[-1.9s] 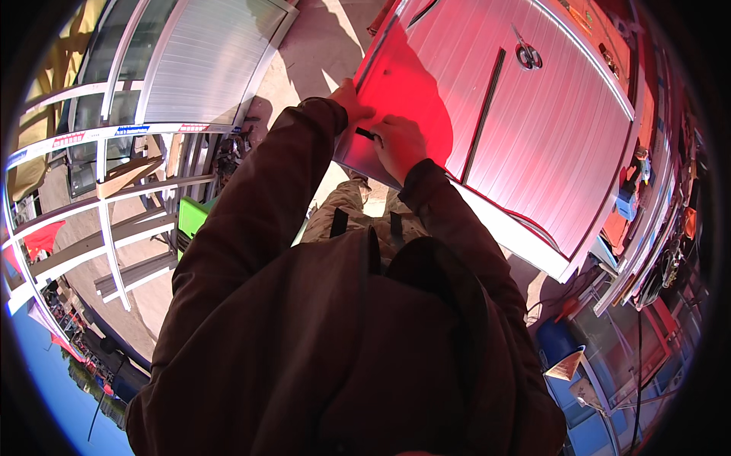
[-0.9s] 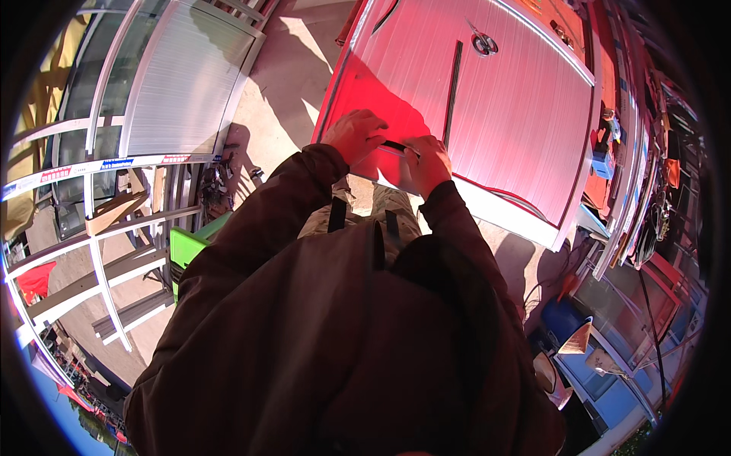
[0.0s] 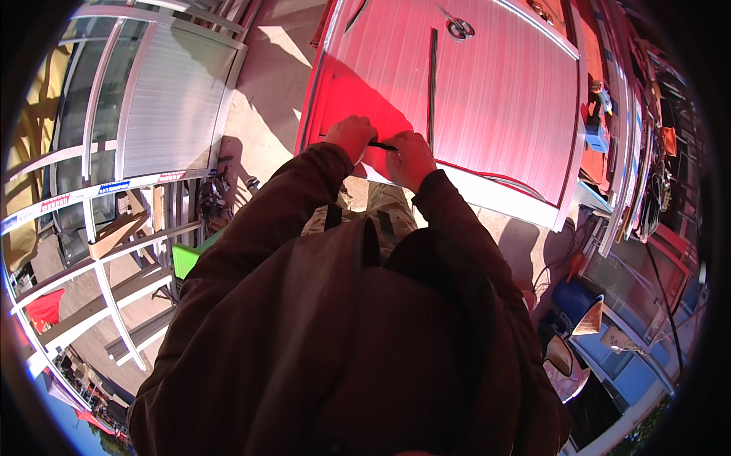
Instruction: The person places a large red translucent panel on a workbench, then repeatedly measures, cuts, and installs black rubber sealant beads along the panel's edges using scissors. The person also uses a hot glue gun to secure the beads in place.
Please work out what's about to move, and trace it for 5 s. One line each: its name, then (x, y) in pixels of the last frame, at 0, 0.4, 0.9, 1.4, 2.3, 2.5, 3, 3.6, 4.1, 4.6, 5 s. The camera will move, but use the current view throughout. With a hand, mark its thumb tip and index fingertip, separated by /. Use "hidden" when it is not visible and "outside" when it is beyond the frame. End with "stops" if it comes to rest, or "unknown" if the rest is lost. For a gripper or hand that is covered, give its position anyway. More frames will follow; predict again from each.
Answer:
black rubber seal strip: (417, 156) (416, 155) (415, 156) (421, 156) (419, 158) (423, 158) (501, 180) (511, 184) (509, 184) (473, 169) (473, 169)
left hand: (365, 140)/(371, 139) (361, 140)/(368, 140) (356, 167)/(363, 139) (360, 169)/(371, 141) (366, 171)/(385, 145) (365, 171)/(383, 148) (473, 187)/(479, 170) (489, 203)/(500, 179) (477, 193)/(486, 175) (465, 198)/(476, 173) (417, 171)/(418, 160)
right hand: (393, 154)/(387, 143) (377, 177)/(383, 146) (377, 176)/(383, 144) (393, 158)/(393, 140) (383, 178)/(393, 145) (383, 181)/(392, 148) (517, 181)/(516, 172) (493, 205)/(505, 182) (508, 210)/(518, 185) (513, 213)/(525, 188) (433, 88)/(447, 90)

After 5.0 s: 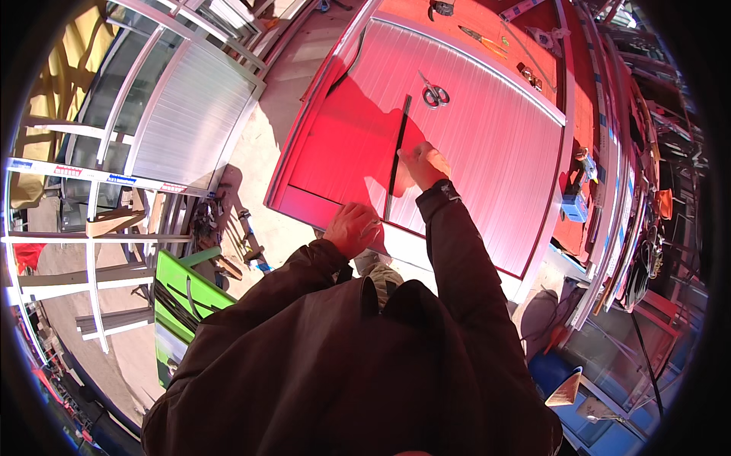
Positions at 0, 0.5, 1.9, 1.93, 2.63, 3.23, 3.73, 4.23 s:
black rubber seal strip: (396, 157) (333, 151) (312, 156) (312, 157) (313, 148) (310, 155) stops
black-handled scissors: (433, 92) (433, 92) (433, 92) (433, 92) (433, 92) (371, 151) (330, 210) (318, 199)
left hand: (373, 230)/(375, 220) (314, 128)/(299, 111) (324, 126)/(305, 98) (324, 126)/(305, 98) (307, 162)/(315, 165) (299, 203)/(303, 204) stops
right hand: (402, 153)/(418, 156) (337, 144)/(343, 128) (313, 132)/(314, 116) (314, 133)/(314, 117) (383, 119)/(384, 116) (379, 152)/(377, 156) (333, 214)/(336, 223) (327, 206)/(334, 213)

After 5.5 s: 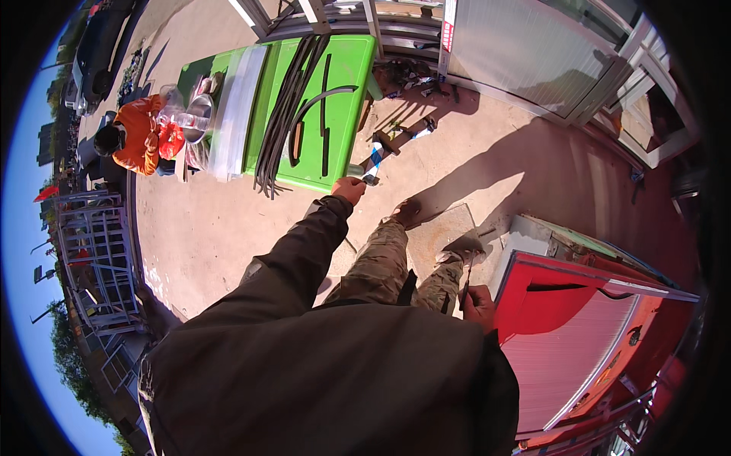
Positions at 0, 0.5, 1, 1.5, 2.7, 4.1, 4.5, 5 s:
black rubber seal strip: (324, 93) (321, 91) (332, 101) (615, 282) (556, 387) stops
black-handled scissors: (466, 291) (423, 284) (432, 271) (506, 397) (524, 418) hidden hidden hidden
left hand: (363, 186)/(362, 185) (328, 131)/(316, 125) (302, 116)/(308, 111) (570, 260)/(573, 258) (540, 242)/(526, 239) (538, 268)/(542, 241) (542, 273)/(552, 244) (544, 268)/(550, 243)
right hand: (465, 293)/(462, 294) (423, 290)/(423, 291) (419, 279)/(423, 279) (490, 371)/(490, 371) (527, 283)/(536, 281) (545, 286)/(551, 285) (559, 279)/(565, 282) (563, 277)/(569, 280)

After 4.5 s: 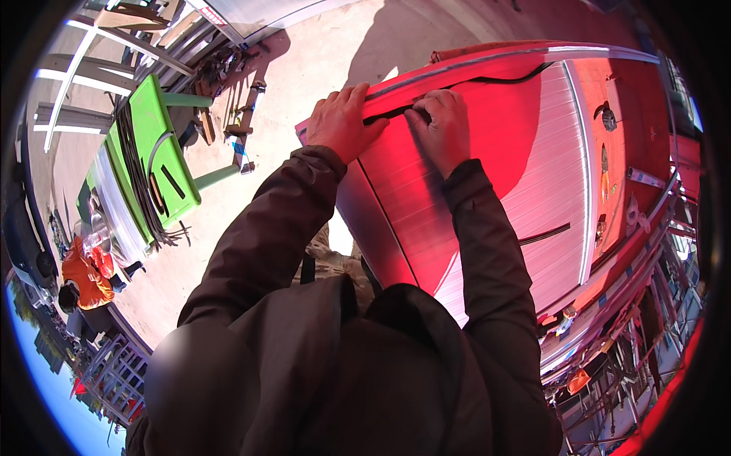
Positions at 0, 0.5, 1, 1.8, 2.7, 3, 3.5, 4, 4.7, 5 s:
aluminium door frame with ribbed panel: (491, 194) (491, 194) (491, 194) (491, 194) (491, 194) (491, 194) (491, 194) (491, 194) (491, 194) (514, 216)
black rubber seal strip: (400, 112) (397, 105) (391, 112) (396, 105) hidden hidden hidden hidden (426, 66) (426, 66)
black rubber seal strip: (508, 81) (508, 81) (508, 81) (513, 82) (521, 72) (523, 68) (527, 68) (535, 67) (530, 50) (530, 50)
left hand: (380, 122)/(363, 85) (379, 115)/(363, 87) (417, 104)/(404, 69) (409, 103)/(400, 72) (482, 76)/(481, 64) (470, 81)/(476, 61) (518, 70)/(524, 47) (518, 69)/(520, 48) (521, 49)/(521, 30) (495, 42)/(499, 23)
right hand: (411, 112)/(420, 108) (415, 105)/(423, 102) (434, 103)/(435, 94) (460, 91)/(467, 87) (509, 74)/(515, 71) (524, 75)/(530, 72) (531, 73)/(535, 67) (542, 68)/(547, 68) (574, 249)/(573, 248) (490, 329)/(497, 328)

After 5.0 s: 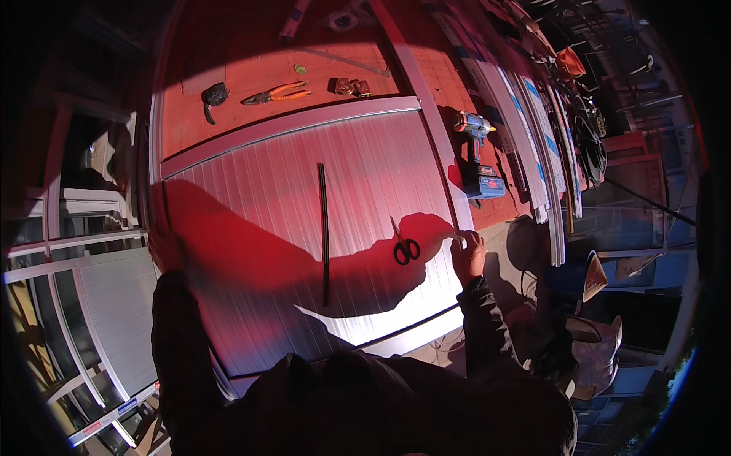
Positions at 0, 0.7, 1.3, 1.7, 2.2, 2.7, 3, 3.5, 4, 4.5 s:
aluminium door frame with ribbed panel: (314, 234) (318, 235) (310, 218) (317, 225) outside outside (366, 318) (308, 258) (311, 232) (311, 243)
blue cordless drill: (477, 154) (477, 154) (481, 151) (492, 157) stops
left hand: (172, 230)/(157, 222) (320, 346)/(329, 343) (307, 348)/(319, 337) (312, 343)/(320, 334) outside/(367, 433) outside (338, 407)/(324, 371) (348, 335)/(346, 327) (293, 349)/(294, 333) (293, 349)/(295, 333)
right hand: (455, 242)/(457, 233) (462, 262)/(478, 253) (465, 189)/(487, 169) (492, 234)/(496, 224) (453, 318)/(452, 314) (441, 313)/(440, 310) (438, 318)/(436, 318) (494, 266)/(490, 274) (458, 245)/(451, 255) (461, 255)/(454, 269)

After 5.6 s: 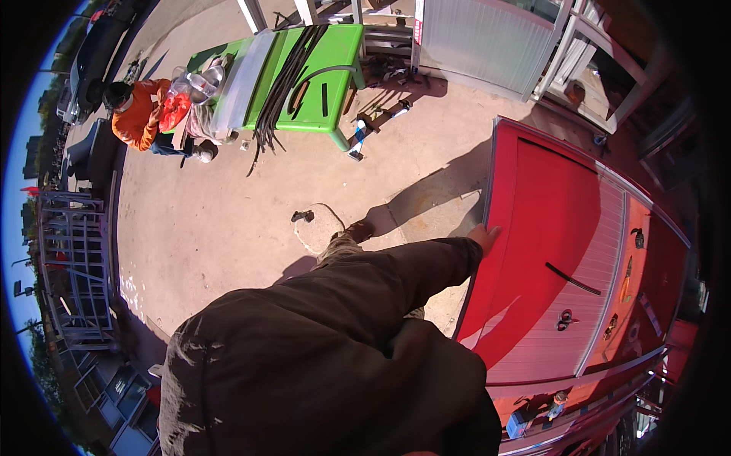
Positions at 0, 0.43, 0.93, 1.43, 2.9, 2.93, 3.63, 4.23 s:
aluminium door frame with ribbed panel: (560, 274) (559, 253) stops
flat wooden stick: (299, 97) (299, 97) (300, 94) (502, 160) (583, 171) (580, 167) (534, 147) (534, 198)
left hand: (499, 223)/(485, 229) (357, 146)/(347, 144) (307, 116)/(297, 115) (450, 193)/(470, 184) (544, 157)/(548, 149) (545, 156)/(548, 148) (549, 152)/(553, 150) (552, 149)/(552, 148)
right hand: (478, 334)/(468, 334) (445, 320)/(439, 325) (406, 328)/(402, 334) (473, 186)/(476, 180) (568, 183)/(570, 179) (562, 181)/(564, 177) (513, 168)/(508, 163) (507, 219)/(503, 212)

